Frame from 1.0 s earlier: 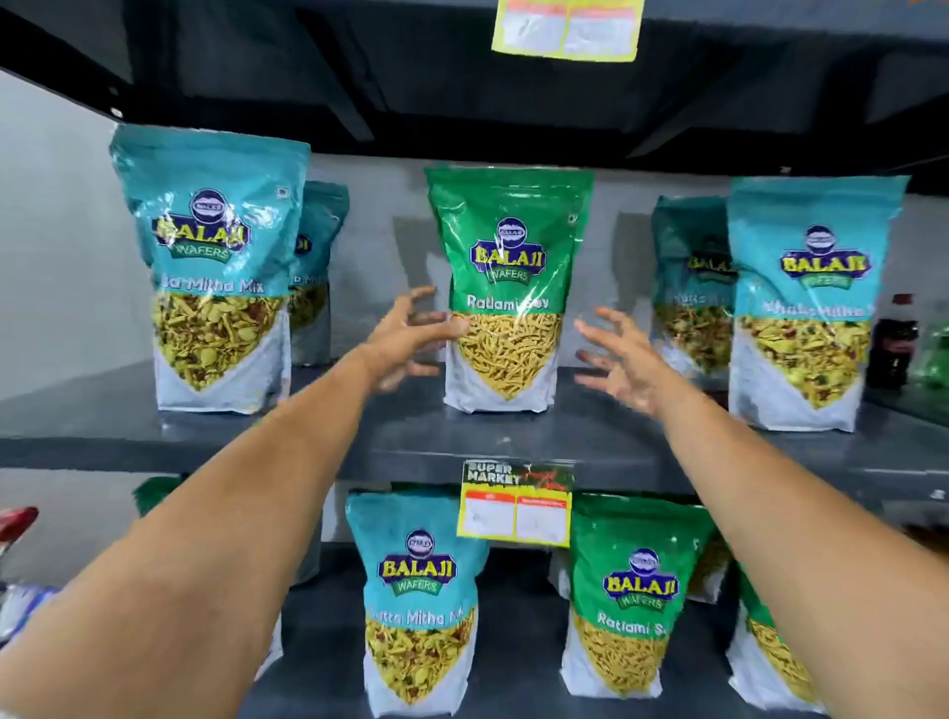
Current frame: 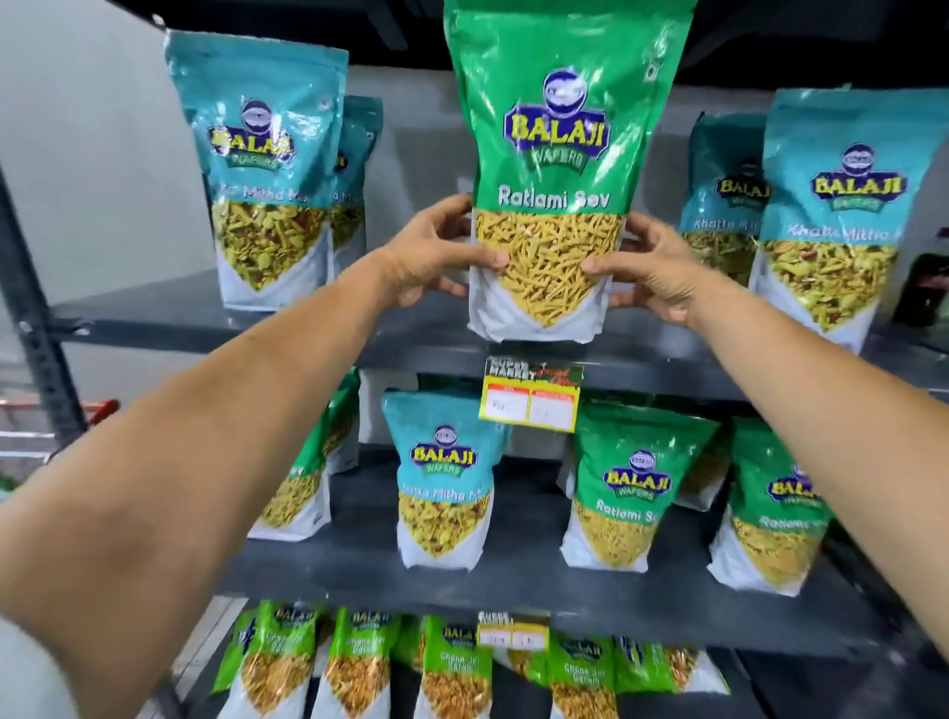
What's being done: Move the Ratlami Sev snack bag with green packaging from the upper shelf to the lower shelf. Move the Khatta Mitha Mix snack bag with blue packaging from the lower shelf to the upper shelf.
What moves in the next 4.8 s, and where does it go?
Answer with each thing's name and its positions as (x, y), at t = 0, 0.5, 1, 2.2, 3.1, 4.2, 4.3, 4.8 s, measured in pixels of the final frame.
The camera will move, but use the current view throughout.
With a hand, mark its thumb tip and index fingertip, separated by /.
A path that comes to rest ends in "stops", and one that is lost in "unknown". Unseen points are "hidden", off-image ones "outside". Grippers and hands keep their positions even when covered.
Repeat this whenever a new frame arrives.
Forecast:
green Ratlami Sev snack bag: (553, 170) (430, 341) (317, 465) (324, 493) stops
blue Khatta Mitha Mix snack bag: (443, 479) (443, 479) (443, 479) (444, 469) (534, 552) (605, 181) (584, 173) (543, 214)
left hand: (504, 271)/(499, 217) (354, 525)/(364, 392) (263, 558)/(270, 481) (439, 537)/(405, 493) (493, 673)/(454, 572) (575, 267)/(519, 222) (561, 247)/(510, 207) (526, 266)/(494, 239)
right hand: (584, 272)/(589, 224) (486, 499)/(504, 406) (348, 544)/(380, 492) (455, 544)/(477, 496) (549, 681)/(573, 592) (619, 279)/(647, 241) (597, 258)/(622, 226) (560, 277)/(575, 253)

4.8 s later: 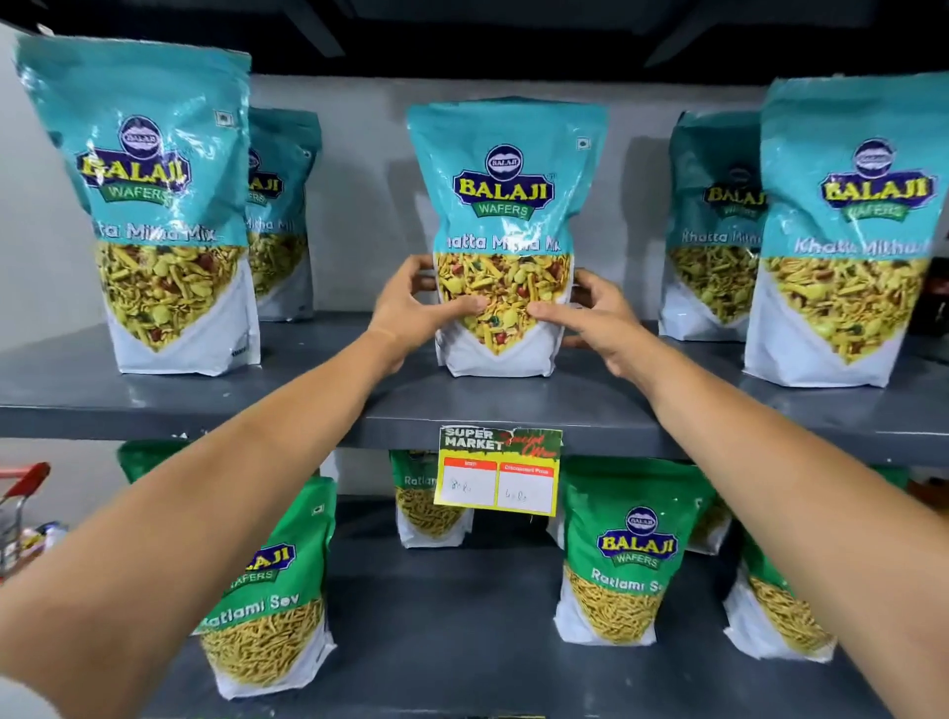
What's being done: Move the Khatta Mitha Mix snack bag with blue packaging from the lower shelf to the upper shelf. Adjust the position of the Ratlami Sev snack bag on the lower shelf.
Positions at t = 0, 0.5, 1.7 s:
green Ratlami Sev snack bag: (267, 590) (267, 590) (255, 567)
blue Khatta Mitha Mix snack bag: (503, 240) (504, 261) hidden
left hand: (487, 303)/(450, 269) (456, 402)/(407, 328) (242, 664)/(201, 598)
right hand: (529, 311)/(547, 281) (621, 397)/(640, 360) (290, 657)/(345, 567)

